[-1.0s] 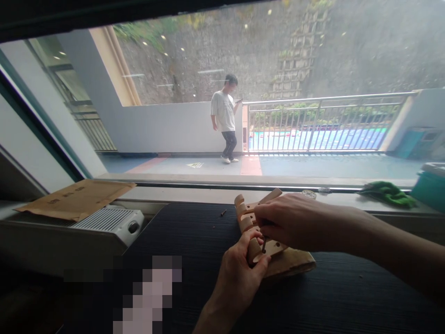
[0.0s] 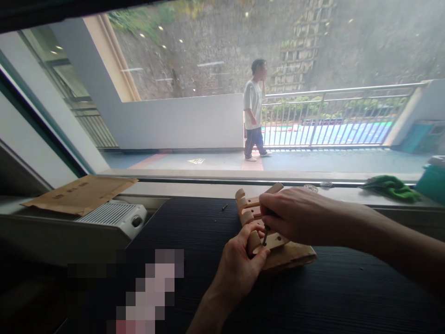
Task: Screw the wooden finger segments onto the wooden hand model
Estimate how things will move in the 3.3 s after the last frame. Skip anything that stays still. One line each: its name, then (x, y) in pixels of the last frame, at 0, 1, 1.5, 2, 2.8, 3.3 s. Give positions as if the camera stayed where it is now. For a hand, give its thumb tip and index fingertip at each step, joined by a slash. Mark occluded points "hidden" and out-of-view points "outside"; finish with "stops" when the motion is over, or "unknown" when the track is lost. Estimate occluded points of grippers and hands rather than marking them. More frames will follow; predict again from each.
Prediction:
left hand: (267, 249)/(266, 228) (267, 248)/(266, 228) (266, 249)/(265, 228) (267, 252)/(266, 229) (264, 268)/(256, 226) (187, 291)/(182, 257)

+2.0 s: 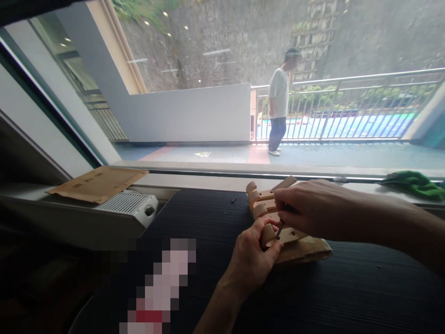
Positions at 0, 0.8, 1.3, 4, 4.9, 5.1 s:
small black-handled screwdriver: (282, 223) (285, 222) (289, 217) hidden hidden (282, 213)
left hand: (281, 245)/(280, 222) (279, 261)/(270, 219) (201, 277)/(195, 246) (186, 321)/(183, 277) (277, 250)/(267, 217) (284, 247)/(280, 218)

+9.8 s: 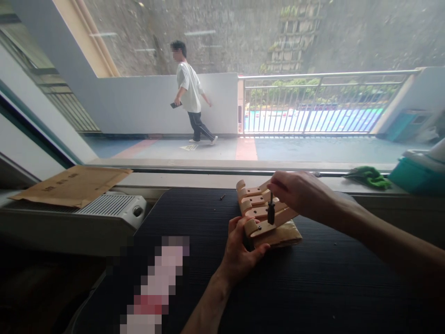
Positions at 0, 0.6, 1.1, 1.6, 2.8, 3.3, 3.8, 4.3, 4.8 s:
small black-handled screwdriver: (271, 210) (263, 200) hidden hidden (271, 222) (282, 222) (273, 217) (267, 218) (260, 223)
left hand: (266, 246)/(258, 222) (265, 246)/(257, 223) (259, 236)/(258, 226) stops
right hand: (271, 187)/(278, 195) (269, 209)/(264, 211) (273, 232)/(260, 223) (272, 235)/(262, 228) (281, 230)/(267, 221) (296, 227)/(281, 225) (280, 216)/(280, 220) (274, 218)/(276, 222) (263, 219)/(265, 219)

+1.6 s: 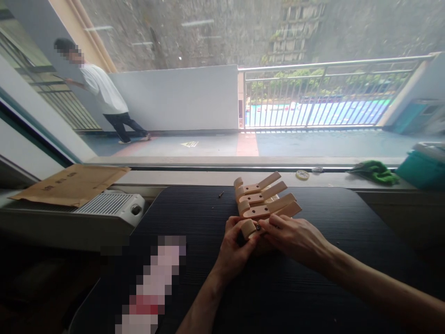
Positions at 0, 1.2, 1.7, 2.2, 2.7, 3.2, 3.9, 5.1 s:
small black-handled screwdriver: hidden (269, 221) (280, 221) (270, 217) (264, 218) (257, 224) (261, 228) (258, 222)
right hand: (270, 235)/(261, 227) (280, 230)/(266, 221) (295, 227)/(279, 225) (278, 216)/(278, 220) (271, 218)/(274, 222) (260, 220)/(262, 219) (266, 229)/(268, 231) (261, 218)/(263, 221)

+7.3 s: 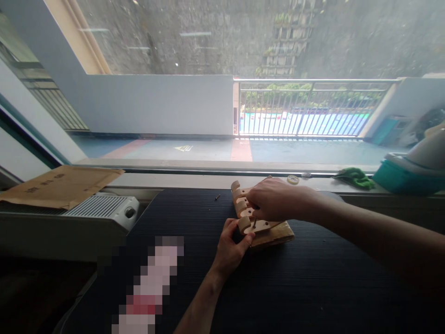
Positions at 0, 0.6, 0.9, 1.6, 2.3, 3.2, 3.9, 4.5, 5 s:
right hand: (256, 215)/(258, 212) (255, 214)/(259, 213) (260, 215)/(258, 214) (260, 214)/(258, 216) (262, 210)/(262, 213) (258, 211)/(260, 213) (252, 213)/(256, 214) (262, 212)/(261, 214) (265, 213)/(262, 215)

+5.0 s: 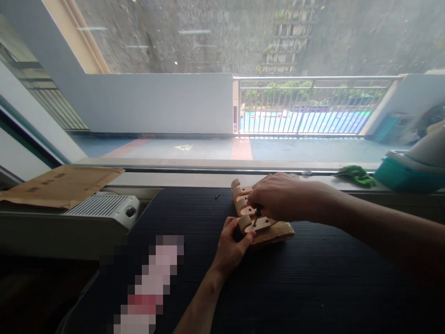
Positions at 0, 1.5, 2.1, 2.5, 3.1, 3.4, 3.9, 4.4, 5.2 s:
right hand: (265, 212)/(261, 213) (261, 210)/(264, 213) (264, 209)/(262, 211) (255, 210)/(257, 212) (258, 209)/(260, 212) (257, 211)/(259, 211) (257, 211)/(260, 214) (265, 208)/(266, 213) (262, 205)/(266, 212)

